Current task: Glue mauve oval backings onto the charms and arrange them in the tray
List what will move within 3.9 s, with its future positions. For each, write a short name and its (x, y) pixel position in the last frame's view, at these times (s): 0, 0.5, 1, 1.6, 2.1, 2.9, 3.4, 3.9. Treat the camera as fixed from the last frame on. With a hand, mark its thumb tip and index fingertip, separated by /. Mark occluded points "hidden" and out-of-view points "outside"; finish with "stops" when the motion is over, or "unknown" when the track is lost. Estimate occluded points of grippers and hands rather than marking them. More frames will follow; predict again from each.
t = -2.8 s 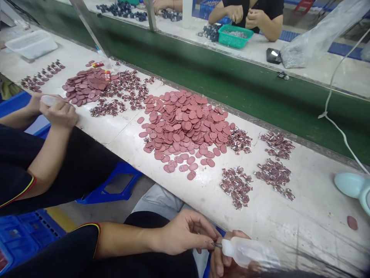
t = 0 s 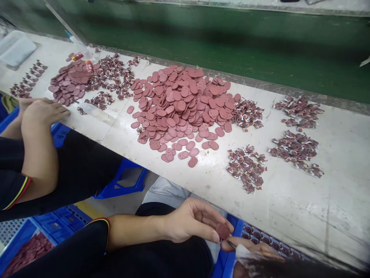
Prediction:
mauve oval backing: (223, 231) (220, 226) (212, 212) (208, 211) (212, 216) (201, 206) (186, 207) (190, 214)
mauve and metal charm: hidden hidden hidden (258, 206) (264, 210) (187, 228) (185, 230) (189, 237)
left hand: (220, 248)/(222, 226) (214, 237)/(221, 220) (209, 218)/(213, 205) (206, 218)/(210, 207) (209, 222)/(213, 210) (197, 210)/(201, 202) (183, 213)/(187, 203) (186, 217)/(191, 206)

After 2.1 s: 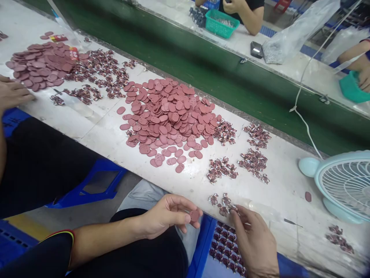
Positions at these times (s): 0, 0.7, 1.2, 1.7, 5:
mauve oval backing: (195, 215) (184, 209) (171, 210) (175, 216) (201, 241)
mauve and metal charm: (233, 208) (171, 230) (165, 233) (172, 238) (217, 256)
left hand: (193, 221)/(195, 211) (182, 211)/(183, 205) (169, 215)/(172, 206) (172, 219)/(175, 209) (201, 252)/(191, 240)
right hand: (234, 210)/(233, 208) (190, 222)/(188, 224) (165, 235)/(164, 233) (176, 242)/(171, 250) unknown

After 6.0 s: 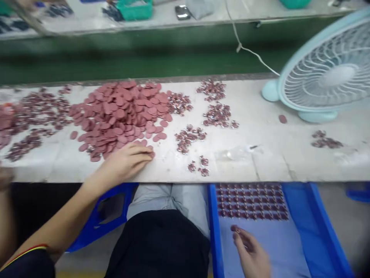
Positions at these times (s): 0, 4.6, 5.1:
mauve oval backing: (151, 154) (178, 196) (185, 203)
mauve and metal charm: (204, 171) (211, 180) (201, 188)
left hand: (148, 159)/(153, 161) (173, 197)/(184, 192) (180, 209)/(191, 196)

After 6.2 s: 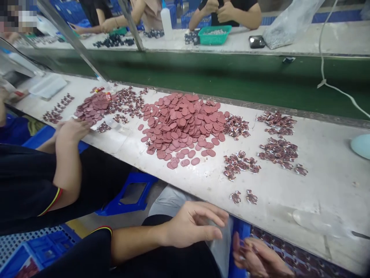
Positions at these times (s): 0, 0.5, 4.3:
clear glue bottle with needle tip: (321, 225) (321, 225) (331, 250)
mauve oval backing: (245, 266) outside hidden
mauve and metal charm: (249, 269) outside hidden
mauve oval backing: hidden (182, 161) (229, 236)
left hand: (224, 239)/(221, 229) (185, 166)/(182, 160) (223, 233)/(235, 229)

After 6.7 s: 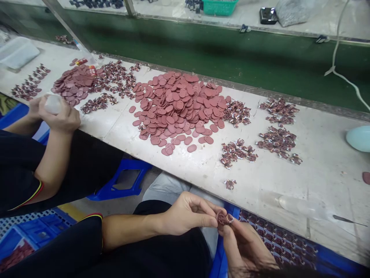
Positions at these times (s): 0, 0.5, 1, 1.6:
mauve oval backing: (221, 219) (227, 250) (231, 268) (220, 256)
mauve and metal charm: (226, 220) (232, 255) (236, 274) (224, 261)
mauve oval backing: hidden hidden (192, 147) (199, 146)
left hand: (221, 228)/(215, 223) (197, 171)/(200, 170) (189, 153)/(189, 152) (193, 155)/(200, 157)

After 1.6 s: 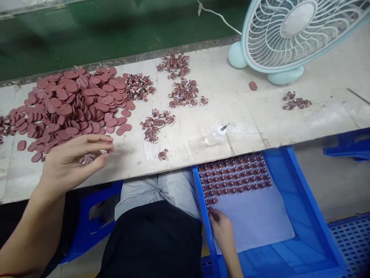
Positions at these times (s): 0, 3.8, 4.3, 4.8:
mauve oval backing: (108, 140) (144, 185) (153, 189) (152, 192)
mauve and metal charm: (163, 154) hidden (156, 187) (153, 190)
left hand: (109, 152)/(116, 149) (132, 189)/(153, 178) (145, 201)/(158, 184) (145, 200)/(157, 197)

